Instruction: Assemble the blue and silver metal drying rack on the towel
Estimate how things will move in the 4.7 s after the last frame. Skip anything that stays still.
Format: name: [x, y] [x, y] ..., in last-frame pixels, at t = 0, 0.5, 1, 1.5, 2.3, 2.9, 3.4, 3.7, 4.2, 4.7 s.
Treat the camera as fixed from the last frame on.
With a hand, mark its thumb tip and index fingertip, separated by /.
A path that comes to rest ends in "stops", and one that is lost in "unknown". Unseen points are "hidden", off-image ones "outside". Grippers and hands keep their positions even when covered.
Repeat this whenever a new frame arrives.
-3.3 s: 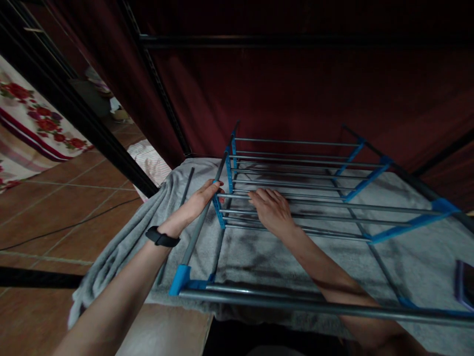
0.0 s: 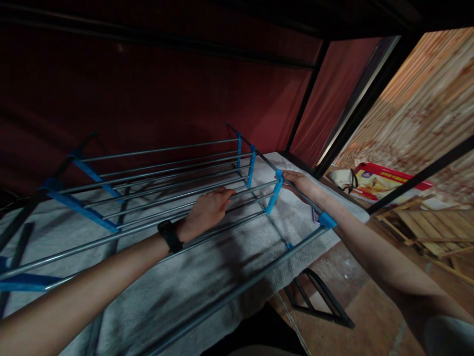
blue and silver metal drying rack: [189, 210] [189, 211] [189, 211] [188, 210] [188, 210] [190, 213] [189, 220] [193, 219] [188, 223] [186, 224]
left hand: [229, 200]/[235, 195] [227, 201]/[233, 196] [227, 201]/[234, 195] [226, 202]/[234, 196] [227, 199]/[234, 195] [228, 200]/[235, 196] [226, 204]/[230, 189] [129, 174]/[125, 154] outside/[30, 224] [11, 211]/[35, 220]

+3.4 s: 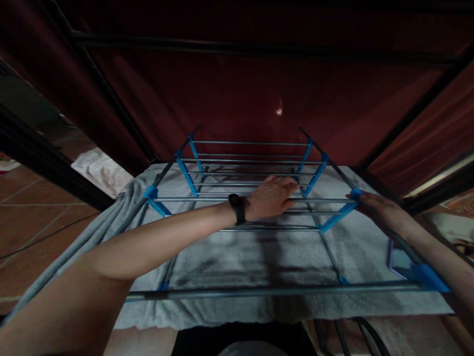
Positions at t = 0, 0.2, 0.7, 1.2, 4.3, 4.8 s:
left hand: [294, 203]/[299, 191] [235, 157]/[234, 141] [165, 165]/[171, 174] [170, 164]/[172, 172] [320, 225]/[325, 220] unknown

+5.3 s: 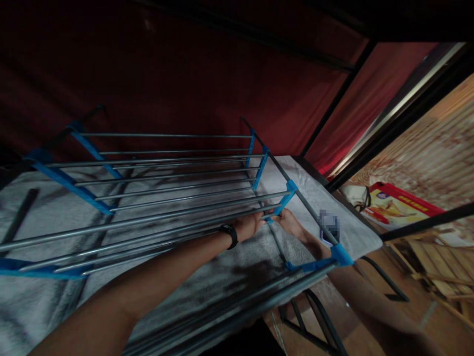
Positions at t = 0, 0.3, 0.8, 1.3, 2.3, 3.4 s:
blue and silver metal drying rack: [194, 210] [194, 212] [155, 240] [174, 224] [169, 226] [172, 230]
left hand: [266, 223]/[269, 213] [246, 238]/[255, 223] [112, 252]/[139, 230] outside outside/[37, 269] outside/[38, 267]
right hand: [272, 218]/[272, 217] [271, 218]/[272, 218] [292, 208]/[288, 202] [214, 249]/[207, 243] [139, 249]/[146, 246] [138, 247]/[149, 246]

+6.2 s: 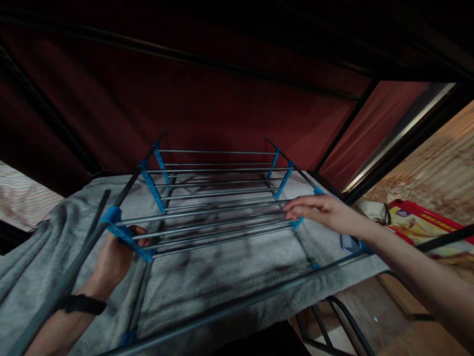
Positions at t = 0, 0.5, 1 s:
left hand: [129, 224]/[141, 233] [133, 212]/[136, 221] [132, 209]/[131, 215]
right hand: [297, 211]/[285, 212] [322, 199]/[313, 202] [317, 196]/[310, 202]

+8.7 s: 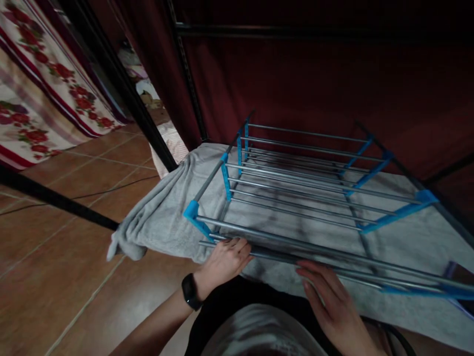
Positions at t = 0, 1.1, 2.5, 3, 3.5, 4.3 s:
blue and silver metal drying rack: [296, 203] [293, 198] [291, 194] [293, 198] stops
left hand: [252, 257]/[248, 255] [189, 205]/[208, 219] [188, 203]/[204, 224] [201, 203]/[216, 222] [201, 203]/[218, 224] [202, 203]/[218, 225]
right hand: [308, 287]/[296, 274] [294, 261]/[277, 249] [262, 242]/[254, 241] [256, 247]/[247, 247] [252, 245]/[249, 246] [252, 244]/[250, 248]

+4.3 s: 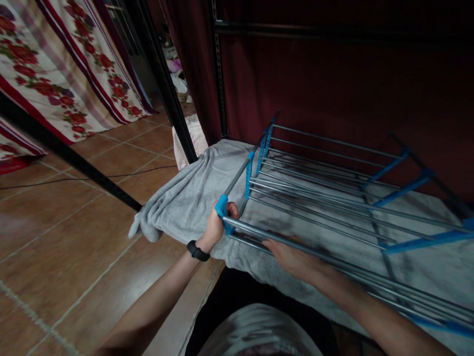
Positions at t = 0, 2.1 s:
left hand: [224, 196]/[236, 220] [235, 235]/[230, 234]

